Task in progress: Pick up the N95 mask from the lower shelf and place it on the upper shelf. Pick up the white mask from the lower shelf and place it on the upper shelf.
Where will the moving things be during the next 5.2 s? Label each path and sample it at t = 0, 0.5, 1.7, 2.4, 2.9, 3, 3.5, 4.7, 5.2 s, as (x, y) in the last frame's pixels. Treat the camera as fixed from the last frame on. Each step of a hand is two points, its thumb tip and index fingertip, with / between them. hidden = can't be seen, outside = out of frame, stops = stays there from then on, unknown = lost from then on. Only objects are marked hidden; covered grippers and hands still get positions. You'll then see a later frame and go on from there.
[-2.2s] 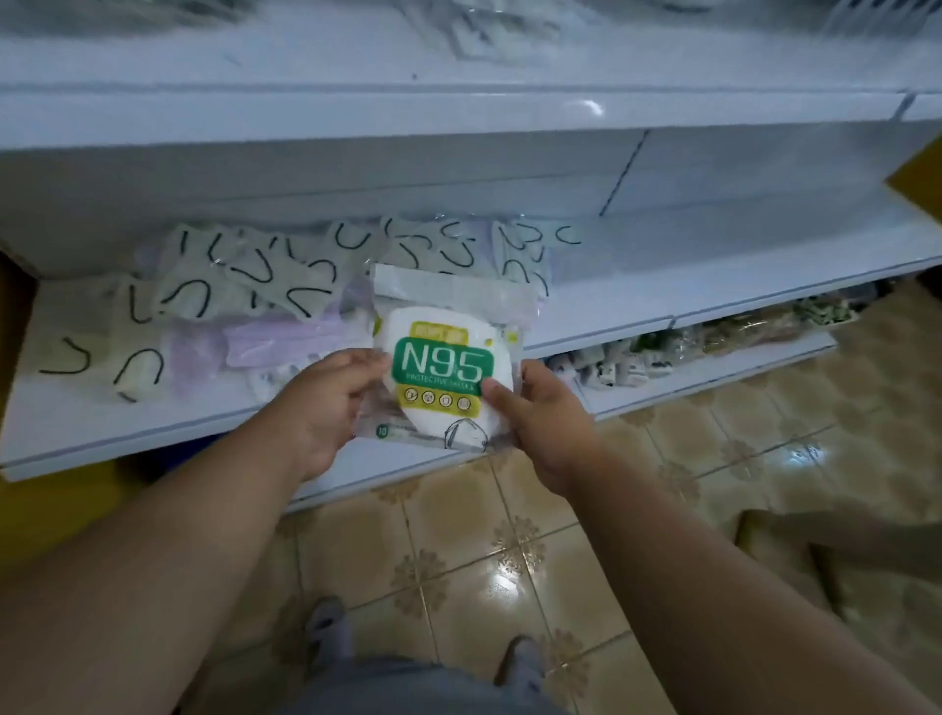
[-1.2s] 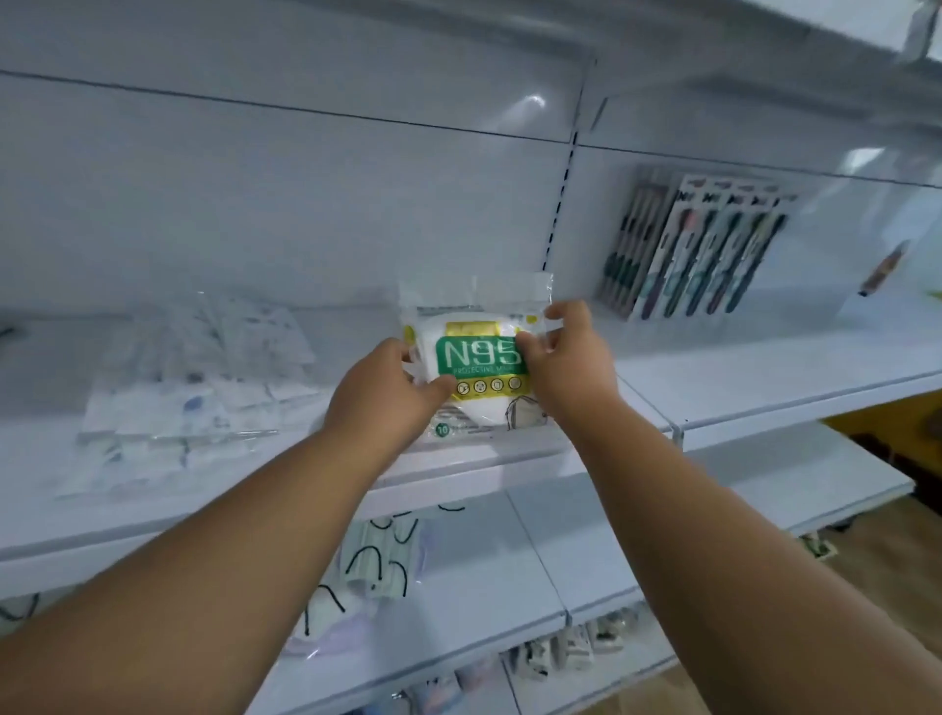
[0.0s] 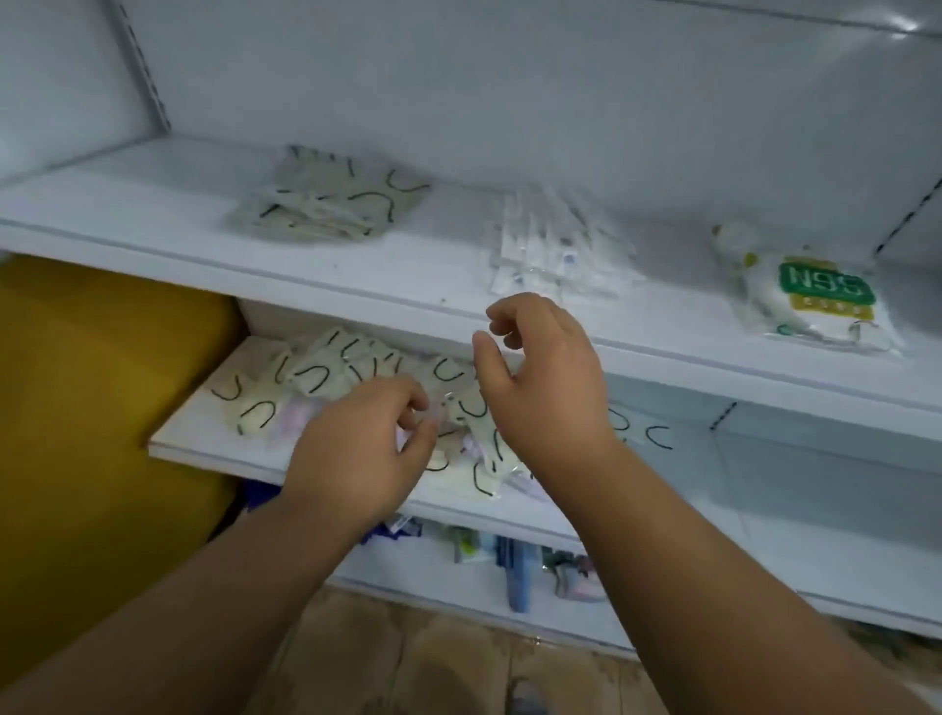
small bunch of white masks with black loops: (265, 392) (265, 392) (248, 394) (223, 407) (223, 395) (222, 393) (232, 405) (230, 397) (243, 407)
left hand: (434, 411)/(430, 407) (220, 422)/(219, 408) (210, 443)/(228, 422) (205, 436)/(215, 423) (220, 414)/(227, 392) (220, 411)/(226, 391) (225, 418)/(231, 406) (217, 385)/(244, 399) (233, 418)/(231, 416)
right hand: (483, 335)/(486, 320) (258, 379)/(260, 374) (249, 406)/(260, 409) (240, 414)/(241, 423) (302, 383)/(315, 368) (304, 374)/(306, 374) (271, 390)/(291, 383) (240, 418)/(241, 409) (304, 387)/(344, 368)

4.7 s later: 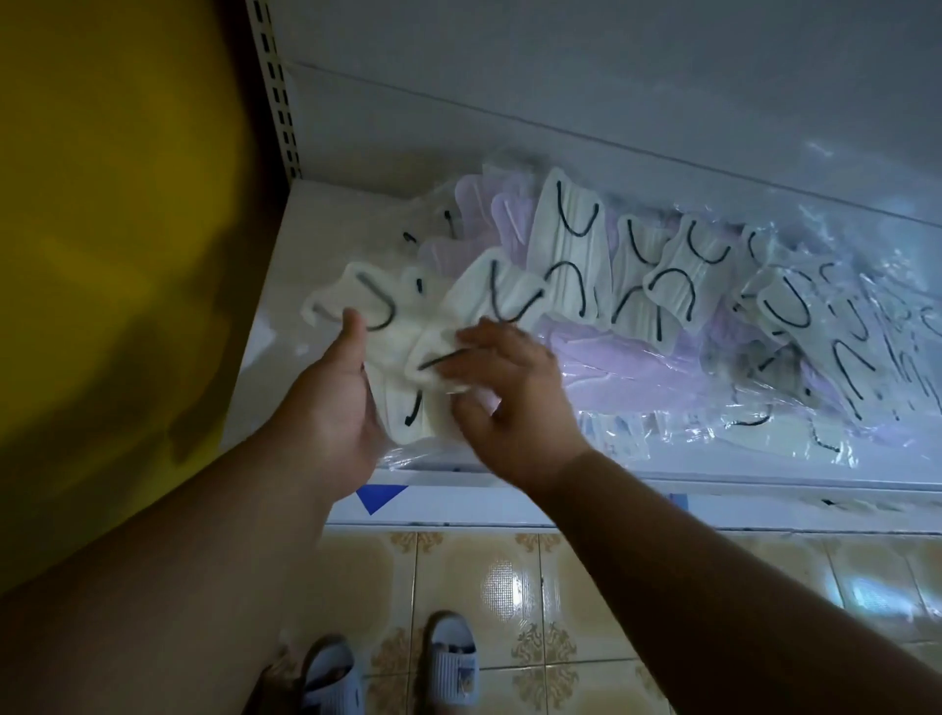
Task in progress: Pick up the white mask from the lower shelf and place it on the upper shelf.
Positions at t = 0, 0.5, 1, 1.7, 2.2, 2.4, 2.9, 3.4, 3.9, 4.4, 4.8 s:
small bunch of white masks with black loops: (417, 346) (422, 356) (423, 354) (430, 354) (468, 395) (526, 433) (785, 657) hidden hidden hidden hidden
left hand: (365, 318)/(420, 339) (399, 380)/(385, 374) (400, 377)/(385, 379) (408, 380)/(401, 379) (481, 427)/(450, 388) (521, 468)/(497, 421) (789, 690)/(811, 704) unknown
right hand: (464, 394)/(438, 367) (514, 298)/(577, 253) (578, 307)/(594, 267) (554, 330)/(577, 285) (510, 411)/(553, 393) (579, 459)/(586, 455) (830, 673)/(808, 622) unknown

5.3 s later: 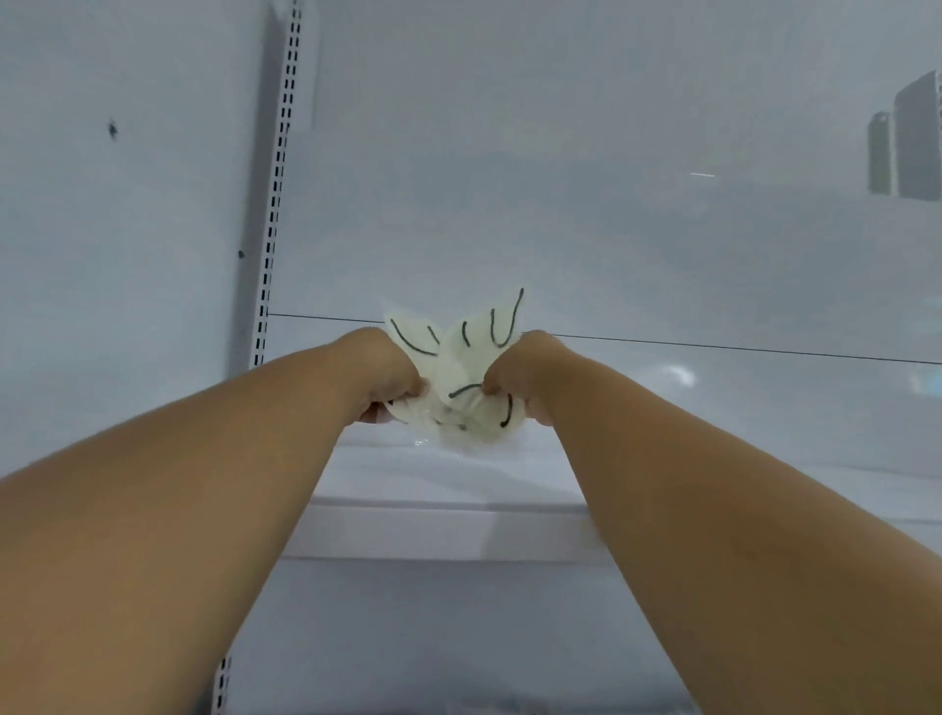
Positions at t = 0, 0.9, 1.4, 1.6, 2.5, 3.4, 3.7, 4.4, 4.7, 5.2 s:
small bunch of white masks with black loops: (459, 372) (467, 457) (467, 457) hidden hidden hidden hidden hidden hidden hidden
left hand: (422, 388)/(414, 388) (420, 386)/(432, 380) outside unknown
right hand: (484, 395)/(493, 380) (494, 382)/(505, 372) (573, 675)/(569, 594) outside outside outside outside outside outside outside

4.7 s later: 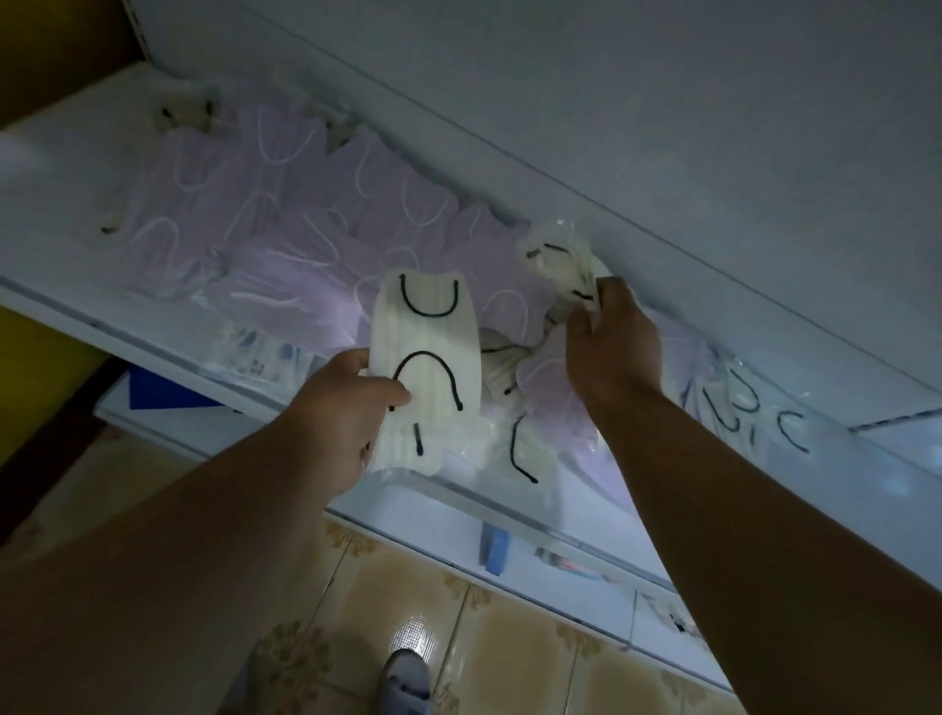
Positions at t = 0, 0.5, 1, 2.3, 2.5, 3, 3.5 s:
thick bunch of white masks with black loops: (425, 363) (444, 364) (446, 366) (435, 352) (449, 370) (538, 410) (601, 419)
left hand: (410, 397)/(406, 370) (419, 373)/(398, 366) (431, 350)/(422, 352) (414, 360)/(408, 327) (418, 397)/(428, 354) (527, 441)/(514, 401) (595, 441)/(591, 427)
right hand: (588, 307)/(589, 295) (555, 348)/(534, 340) (478, 286)/(481, 352) (481, 358)/(480, 369) (482, 370)/(490, 372) (661, 343)/(661, 330) (738, 330)/(724, 306)

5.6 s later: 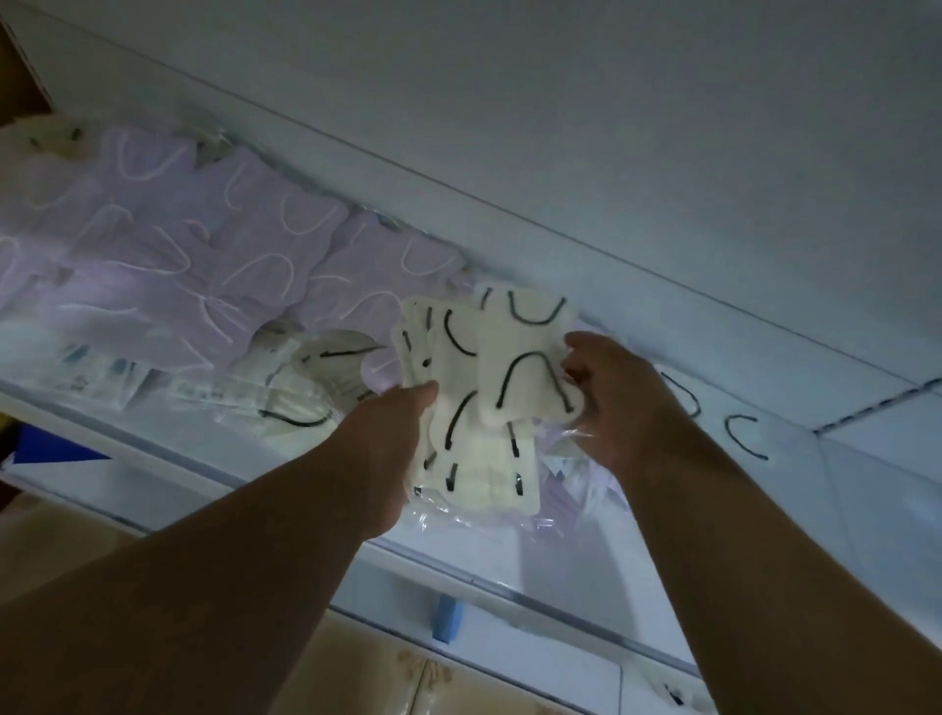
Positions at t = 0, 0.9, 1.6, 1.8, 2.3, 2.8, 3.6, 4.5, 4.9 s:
thick bunch of white masks with black loops: (478, 401) (559, 463) (630, 458) (614, 455) (606, 475) (519, 609) hidden hidden hidden
left hand: (451, 386)/(455, 386) (559, 475)/(536, 442) (618, 471)/(616, 451) (611, 467)/(589, 438) (592, 485)/(588, 455) (475, 660)/(502, 561) unknown
right hand: (552, 353)/(566, 352) (713, 493)/(702, 483) (711, 444)/(701, 417) (705, 458)/(713, 424) (740, 460)/(726, 476) (582, 649)/(551, 607) unknown

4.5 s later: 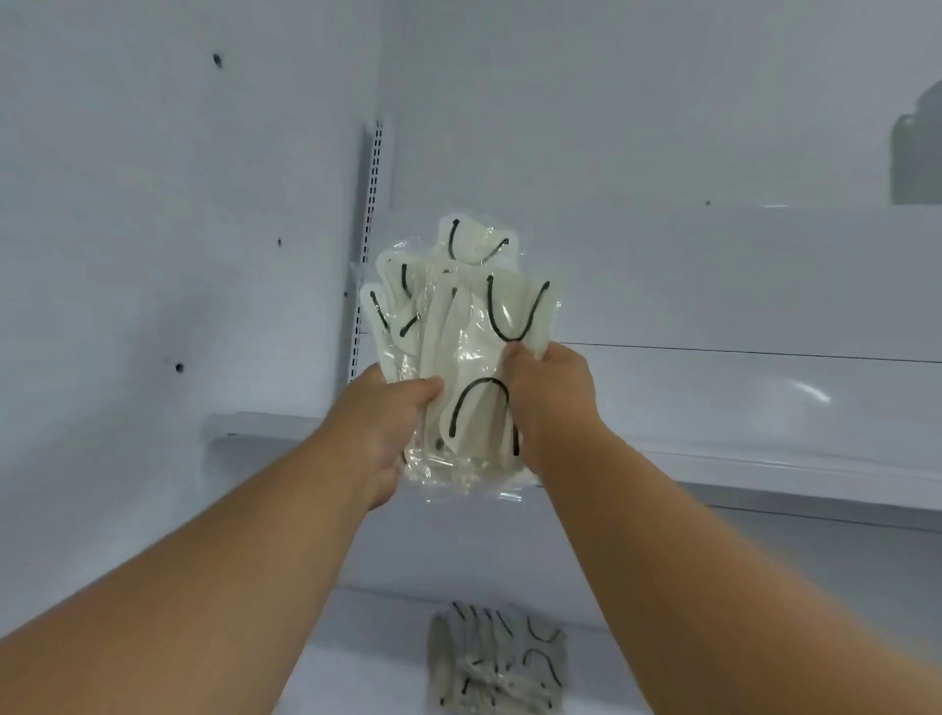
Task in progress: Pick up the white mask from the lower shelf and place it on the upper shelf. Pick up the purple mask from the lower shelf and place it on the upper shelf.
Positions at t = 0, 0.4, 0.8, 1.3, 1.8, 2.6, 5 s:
thick bunch of white masks with black loops: (464, 361) (449, 326) (466, 362) (469, 412) (486, 421) hidden hidden
left hand: (453, 381)/(434, 374) (434, 324)/(420, 324) unknown
right hand: (516, 353)/(505, 374) (463, 330)/(469, 328) (484, 362)/(491, 357) (498, 390)/(504, 384) (518, 392)/(522, 394) outside outside

